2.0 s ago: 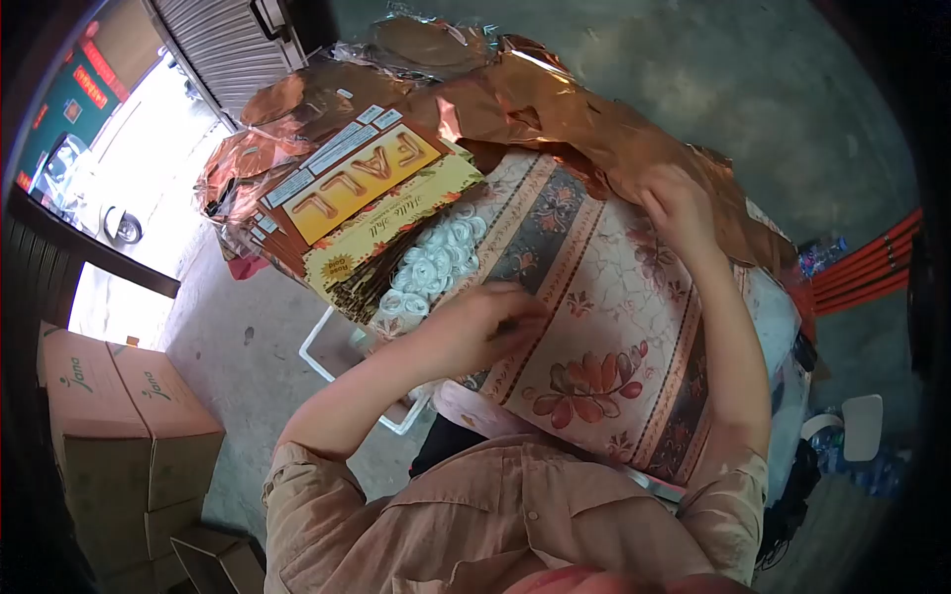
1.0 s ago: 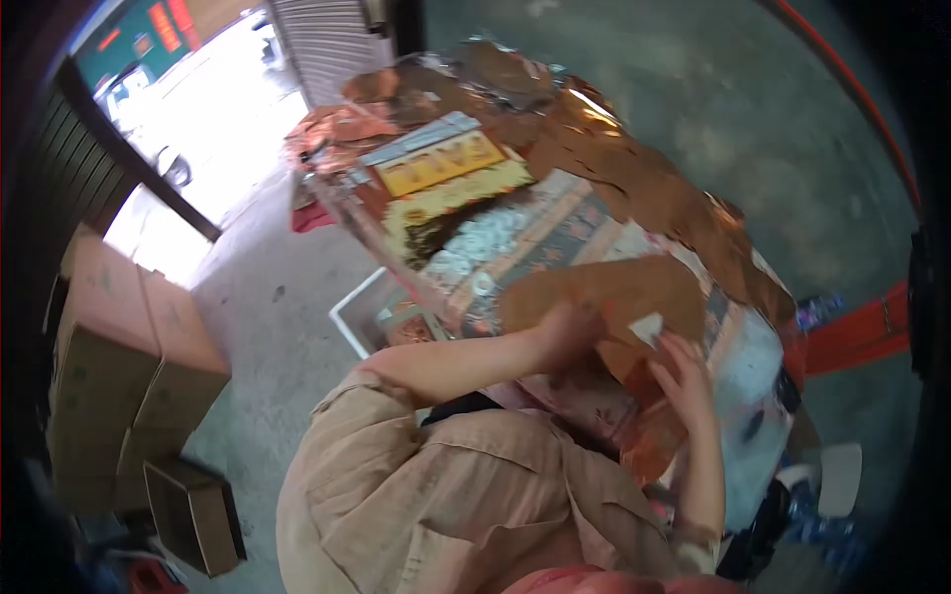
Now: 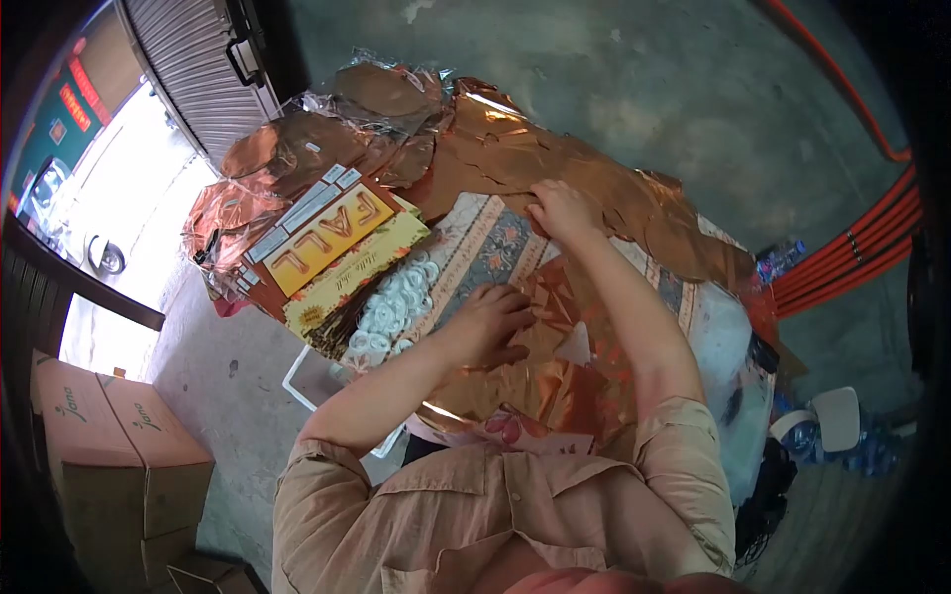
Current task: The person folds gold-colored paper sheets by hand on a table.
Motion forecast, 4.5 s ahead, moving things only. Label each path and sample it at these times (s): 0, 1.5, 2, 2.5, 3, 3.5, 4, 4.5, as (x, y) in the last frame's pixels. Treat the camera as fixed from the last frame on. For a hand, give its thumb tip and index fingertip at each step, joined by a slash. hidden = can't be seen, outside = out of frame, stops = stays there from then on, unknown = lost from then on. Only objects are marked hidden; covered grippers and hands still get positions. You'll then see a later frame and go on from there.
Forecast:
copper-gold foil letter L: (587, 200) (557, 188) (722, 141) (618, 286) (598, 361) (593, 371) (595, 375) (594, 334)
right hand: (534, 208)/(534, 192) (544, 158)/(552, 166) (802, 86)/(797, 75) (634, 324)/(625, 299) (582, 447)/(563, 422) (657, 385)/(661, 363) (664, 366)/(666, 363) (608, 221)/(618, 200)

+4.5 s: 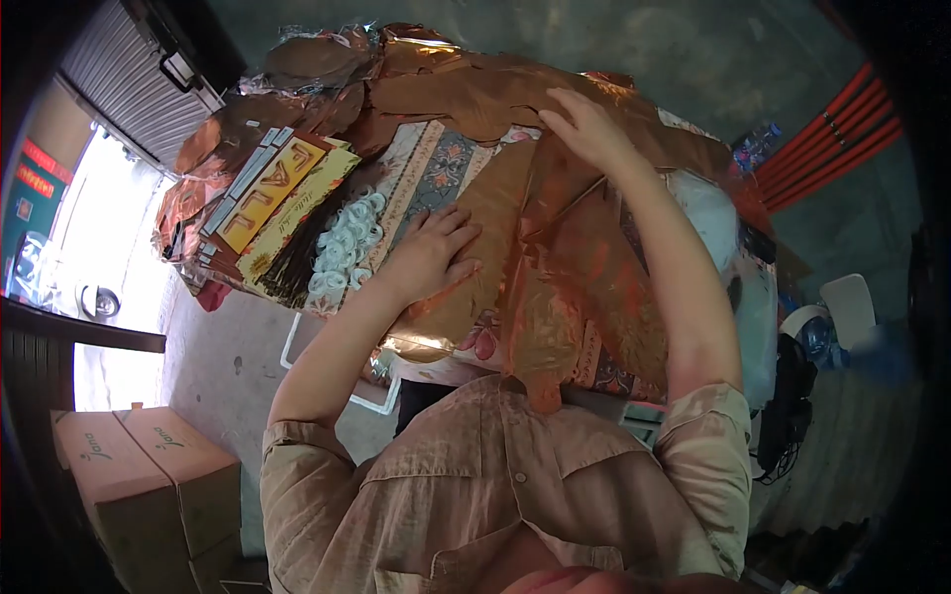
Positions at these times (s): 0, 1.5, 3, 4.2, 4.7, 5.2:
copper-gold foil letter L: (557, 230) (540, 240) (526, 246) (534, 232) stops
left hand: (473, 264)/(476, 227) (473, 266)/(475, 224) (472, 260)/(476, 217) (432, 316)/(434, 290) (419, 337)/(419, 312) (419, 337)/(419, 310)
right hand: (542, 109)/(550, 89) (601, 242)/(619, 214) (548, 299)/(552, 253) unknown

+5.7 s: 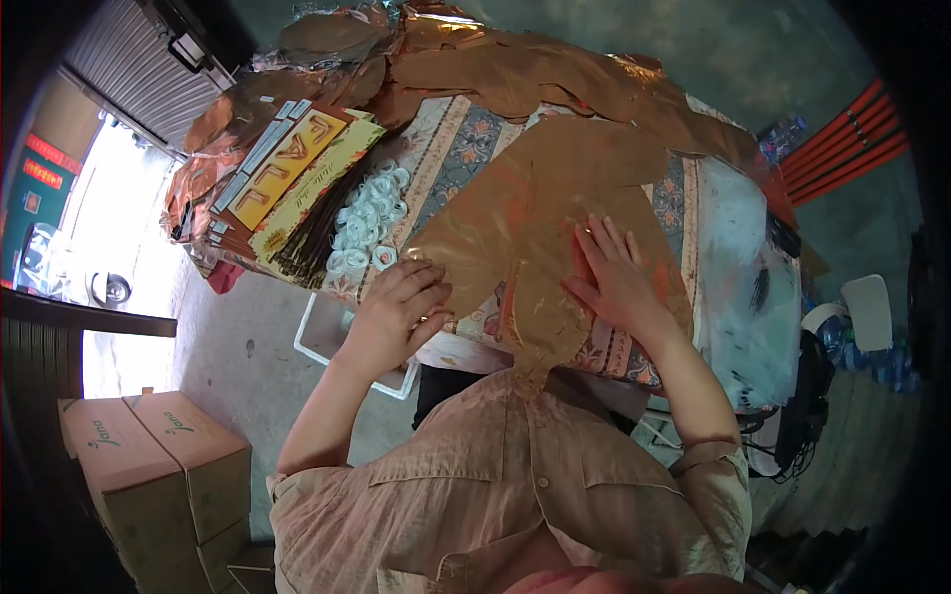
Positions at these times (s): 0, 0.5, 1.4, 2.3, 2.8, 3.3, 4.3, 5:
copper-gold foil letter L: hidden hidden hidden (667, 119) (659, 113) (628, 106) (639, 113) (655, 114)
left hand: (443, 318)/(446, 291) (452, 288)/(453, 259) (545, 204)/(547, 180) (545, 203)/(548, 179) (546, 201)/(545, 181) (549, 206)/(537, 189) stops

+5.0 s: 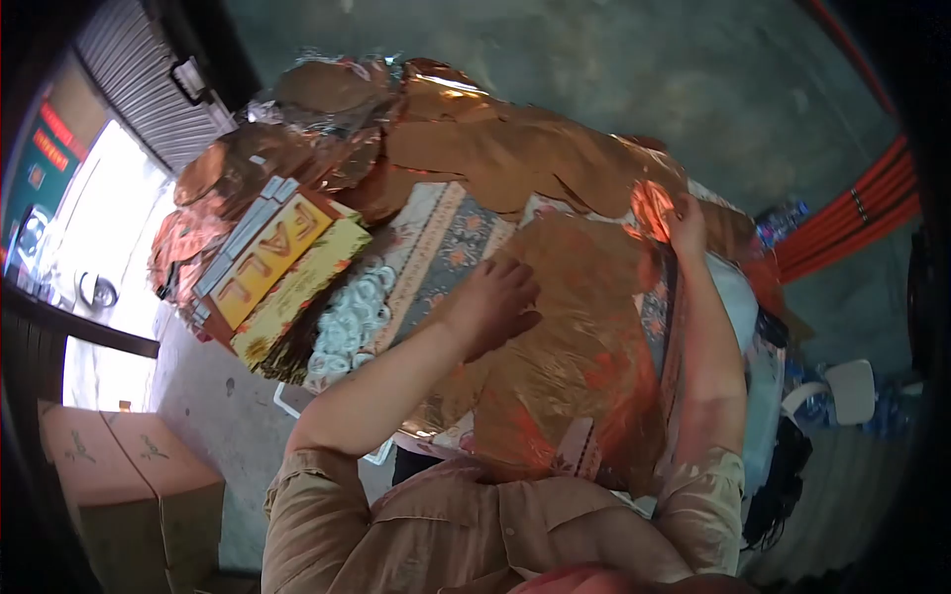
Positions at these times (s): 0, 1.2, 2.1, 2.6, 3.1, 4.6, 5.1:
copper-gold foil letter L: (654, 205) (753, 209) (831, 178) (572, 343) (553, 376) (546, 341) (528, 354)
left hand: (532, 316)/(527, 302) (531, 322)/(537, 295) (531, 316)/(534, 291) (538, 319)/(546, 296) (529, 317)/(538, 282) (533, 301)/(540, 265) (477, 367)/(480, 349)
right hand: (669, 207)/(681, 193) (784, 193)/(779, 201) (872, 218)/(866, 183) (609, 440)/(601, 427) (548, 496)/(534, 476) (522, 371)/(537, 322) (523, 369)/(541, 318)

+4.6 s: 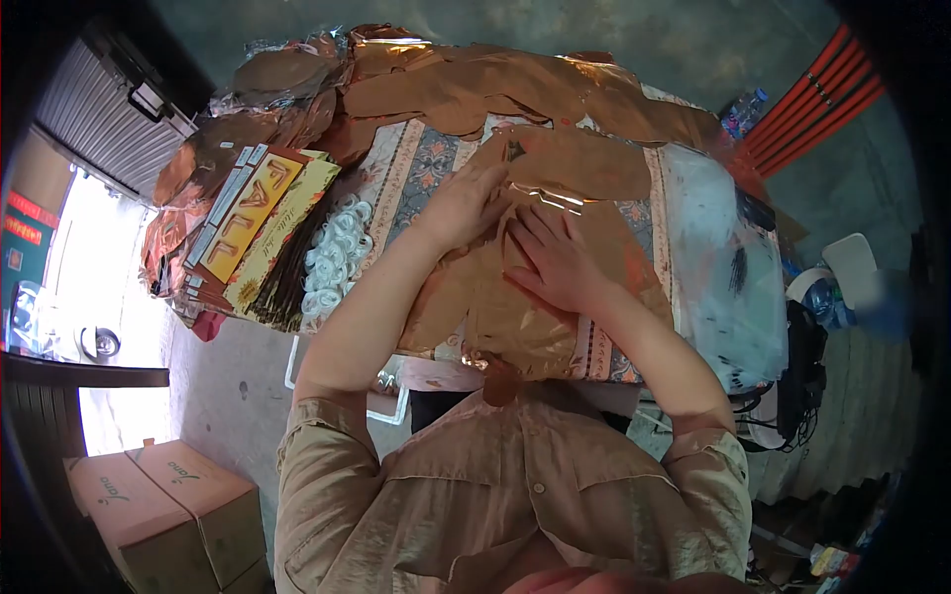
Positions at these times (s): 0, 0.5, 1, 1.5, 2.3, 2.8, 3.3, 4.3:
copper-gold foil letter L: (528, 238) (511, 252) (507, 254) (515, 245) (507, 250) (504, 254) (507, 249) (512, 239)
left hand: (506, 201)/(505, 167) (463, 271)/(463, 254) (460, 293)/(466, 255) (462, 294)/(466, 257) (453, 299)/(462, 263) (455, 301)/(457, 264) unknown

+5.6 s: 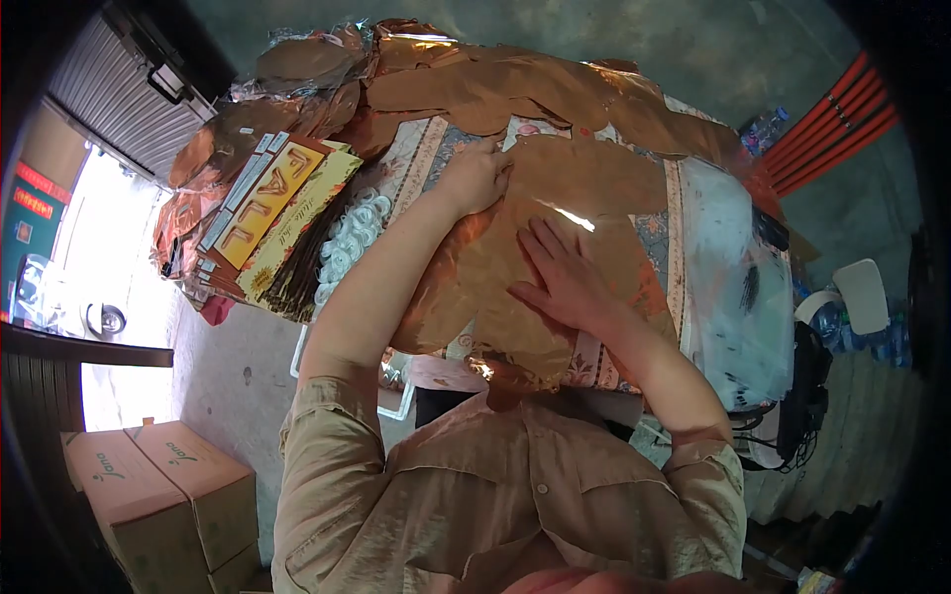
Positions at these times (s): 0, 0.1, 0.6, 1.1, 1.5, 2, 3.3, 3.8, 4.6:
copper-gold foil letter L: (528, 241) (527, 241) (530, 246) (522, 252) (526, 246) (543, 249) (551, 249) (550, 252) (557, 249)
left hand: (503, 178)/(509, 161) (507, 183)/(509, 163) (503, 197)/(502, 178) (485, 270)/(490, 244) (486, 264)/(491, 240) (555, 207)/(556, 198) (558, 210)/(557, 196) (557, 207)/(558, 197) (582, 213)/(579, 200)
right hand: (515, 288)/(526, 232) (515, 289)/(526, 232) (515, 288)/(526, 232) (515, 289)/(526, 233) (514, 290)/(527, 232) (514, 291)/(519, 233) (562, 313)/(564, 260) (557, 332)/(563, 275) unknown

